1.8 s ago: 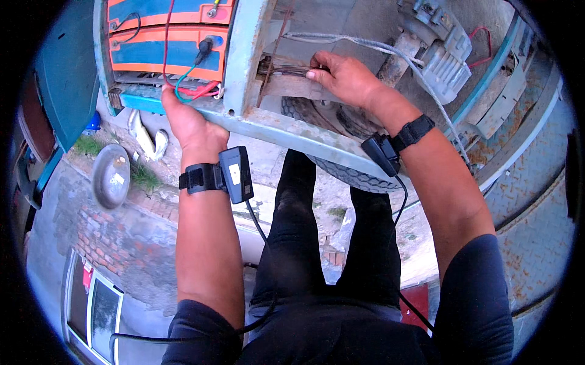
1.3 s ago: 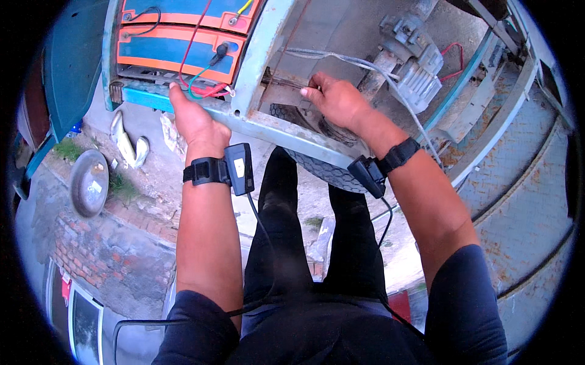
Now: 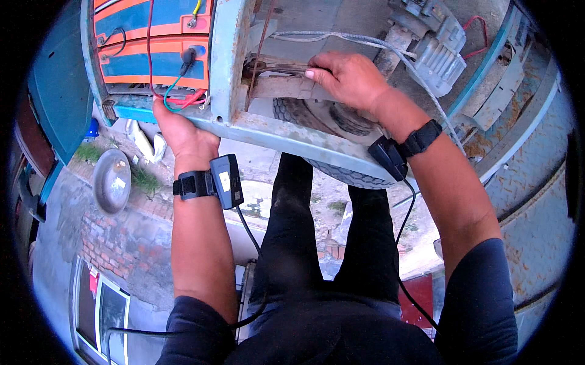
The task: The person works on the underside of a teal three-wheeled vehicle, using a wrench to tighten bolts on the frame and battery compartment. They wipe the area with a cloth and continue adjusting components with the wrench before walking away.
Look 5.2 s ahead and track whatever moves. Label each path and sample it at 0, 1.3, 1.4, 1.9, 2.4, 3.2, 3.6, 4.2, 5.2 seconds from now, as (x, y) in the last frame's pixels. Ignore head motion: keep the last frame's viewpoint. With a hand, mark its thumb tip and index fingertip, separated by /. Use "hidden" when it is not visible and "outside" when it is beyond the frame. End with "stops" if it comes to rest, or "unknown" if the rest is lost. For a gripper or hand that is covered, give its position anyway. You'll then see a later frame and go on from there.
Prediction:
rusty open-end wrench: (291, 68) (281, 63) (280, 64) (286, 68) (293, 75) (356, 90) (397, 94) (383, 100) (385, 97)
left hand: (157, 94)/(180, 73) (159, 92)/(181, 70) (159, 91)/(181, 71) (159, 90)/(181, 73) (162, 91)/(184, 78) (149, 110)/(180, 82) (179, 97)/(190, 85) (183, 92)/(187, 85) (213, 158)/(217, 162)
right hand: (310, 74)/(313, 66) (289, 67)/(301, 59) (289, 67)/(302, 58) (292, 72)/(314, 63) (301, 80)/(324, 77) (367, 92)/(377, 94) (410, 120)/(410, 124) (392, 124)/(399, 122) (392, 122)/(399, 121)

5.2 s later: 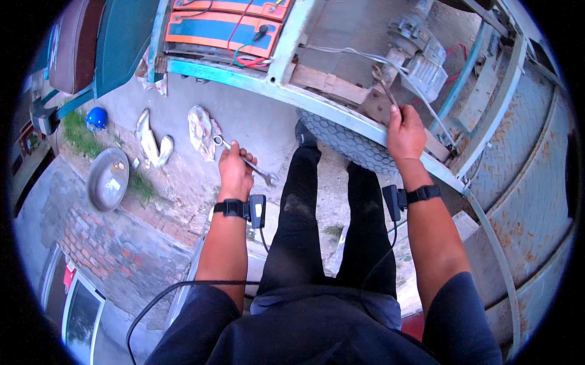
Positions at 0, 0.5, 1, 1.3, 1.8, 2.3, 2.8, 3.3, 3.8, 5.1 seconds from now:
rusty open-end wrench: (388, 91) (396, 99) (369, 184) (346, 183) (245, 193) (205, 263) (203, 269) (128, 239) (104, 215) (38, 129)
silver combination wrench: (247, 162) (293, 180) (340, 200) (339, 199) (244, 198) (208, 269) (207, 273) (131, 243) (105, 218) (38, 131)
left hand: (235, 143)/(237, 147) (290, 157)/(291, 164) (343, 179)/(341, 183) (357, 197)/(353, 186) (247, 191)/(250, 178) (211, 267)/(207, 262) (203, 270)/(205, 267) (127, 237)/(131, 237) (102, 213)/(106, 215) (38, 127)/(39, 128)
right hand: (394, 108)/(398, 111) (399, 118)/(405, 118) (369, 206)/(372, 197) (353, 210)/(362, 197) (301, 237)/(305, 212) (431, 174)/(438, 152) (246, 148)/(260, 118) (39, 166)/(41, 151) (31, 135)/(32, 129) unknown

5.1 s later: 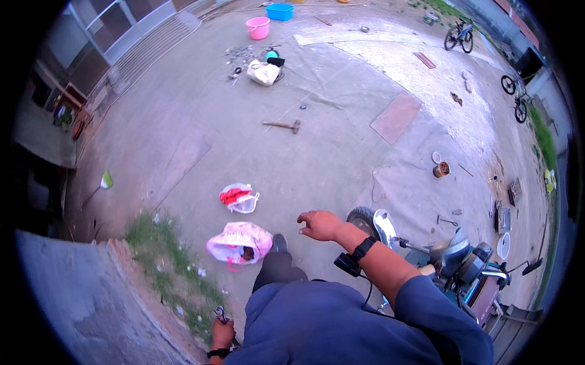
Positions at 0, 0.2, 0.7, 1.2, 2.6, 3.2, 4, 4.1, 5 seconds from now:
rusty open-end wrench: (223, 320) (213, 262) (251, 121) (299, 82) (329, 6) outside hidden hidden hidden
silver combination wrench: (225, 324) (214, 266) (250, 124) (297, 83) (329, 6) outside hidden hidden hidden
left hand: (232, 322)/(229, 321) (221, 263)/(218, 264) (256, 124)/(249, 126) (303, 83)/(297, 86) (332, 6)/(328, 7) outside outside outside outside
right hand: (301, 232)/(301, 221) (338, 183)/(339, 179) (406, 180)/(405, 186) (411, 78)/(410, 82) (394, 17)/(395, 21) outside/(378, 2) outside outside outside

